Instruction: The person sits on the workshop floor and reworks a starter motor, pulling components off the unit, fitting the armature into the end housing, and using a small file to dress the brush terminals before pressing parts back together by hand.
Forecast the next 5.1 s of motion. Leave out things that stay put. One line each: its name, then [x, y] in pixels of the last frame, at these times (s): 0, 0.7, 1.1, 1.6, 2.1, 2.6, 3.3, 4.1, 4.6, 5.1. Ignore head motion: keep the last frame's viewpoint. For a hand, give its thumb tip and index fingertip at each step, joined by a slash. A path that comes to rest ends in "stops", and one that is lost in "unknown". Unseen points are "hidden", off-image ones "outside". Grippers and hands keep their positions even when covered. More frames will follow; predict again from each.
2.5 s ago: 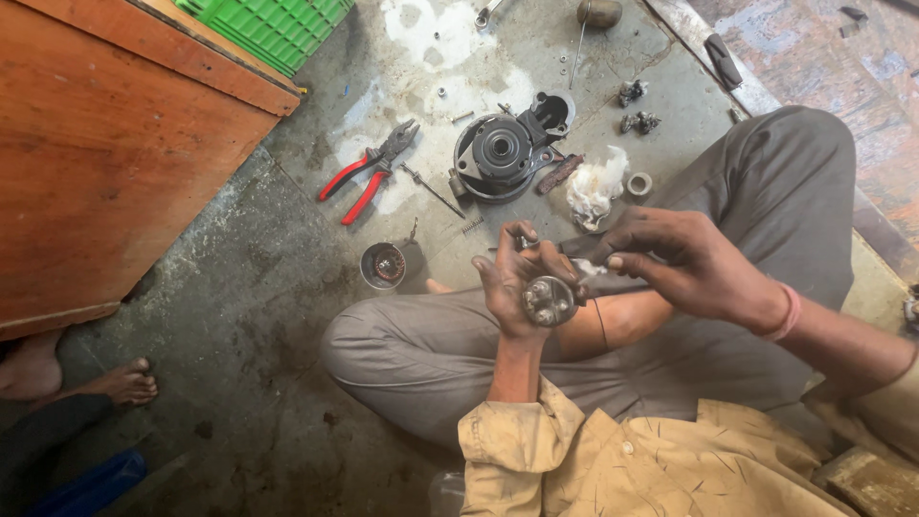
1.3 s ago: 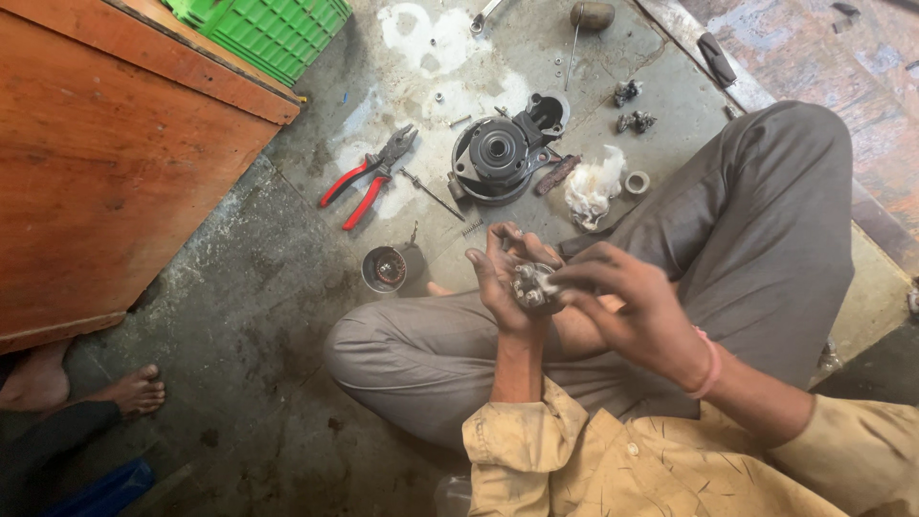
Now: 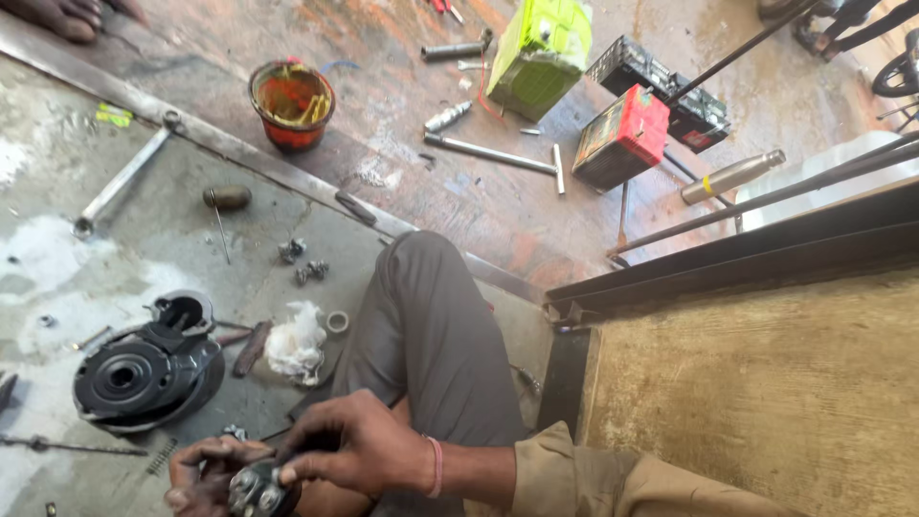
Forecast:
black cylindrical starter solenoid with terminals: [261, 491] [231, 514] [245, 502] [309, 447] [306, 453] [293, 447] [287, 457] [265, 470] [269, 463] [277, 433]
small dirty cotton wad: hidden hidden hidden [330, 410] [310, 438] [320, 414] [299, 466] [322, 429] [302, 442] [321, 409]
left hand: [149, 464]/[196, 460] [129, 502]/[212, 462] [126, 516]/[214, 455] [214, 460]/[299, 419] [222, 466]/[305, 429] [216, 478]/[301, 414] [230, 497]/[302, 423] outside/[280, 436] outside/[281, 434] [292, 455]/[264, 404]
right hand: [289, 478]/[286, 461] [292, 505]/[266, 493] [299, 479]/[292, 471] [347, 410]/[336, 406] [322, 441]/[317, 427] [334, 422]/[324, 415] [329, 458]/[307, 450] [337, 434]/[329, 419] [319, 441]/[311, 428] [335, 408]/[323, 406]

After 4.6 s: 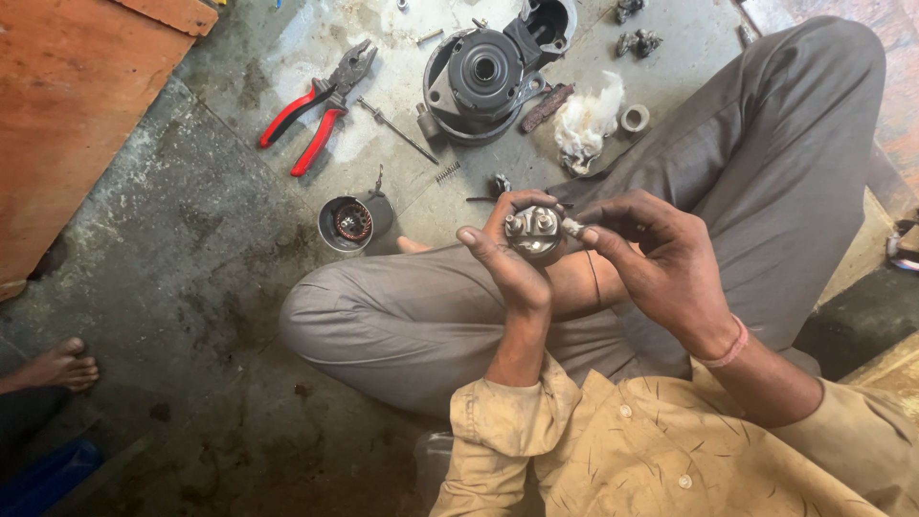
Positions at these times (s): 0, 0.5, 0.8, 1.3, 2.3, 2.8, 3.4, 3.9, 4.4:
black cylindrical starter solenoid with terminals: [534, 231] [554, 208] [577, 210] [571, 225] [573, 226] [574, 229] [581, 224] [567, 218] [557, 215]
small dirty cotton wad: [572, 228] [603, 208] [618, 200] [594, 216] [574, 240] [572, 234] [617, 190] [584, 225] [666, 177]
left hand: [455, 239]/[547, 211] [561, 235]/[551, 174] [610, 233]/[564, 177] [612, 234]/[555, 196] [594, 226]/[555, 207] [581, 229]/[562, 208] [593, 222]/[553, 197] [585, 225]/[536, 182] [592, 230]/[560, 182]
right hand: [589, 237]/[585, 220] [620, 213]/[605, 206] [637, 201]/[623, 194] [614, 230]/[619, 210] [594, 253]/[592, 231] [596, 243]/[595, 219] [639, 193]/[635, 172] [616, 254]/[585, 227] [660, 195]/[660, 173]

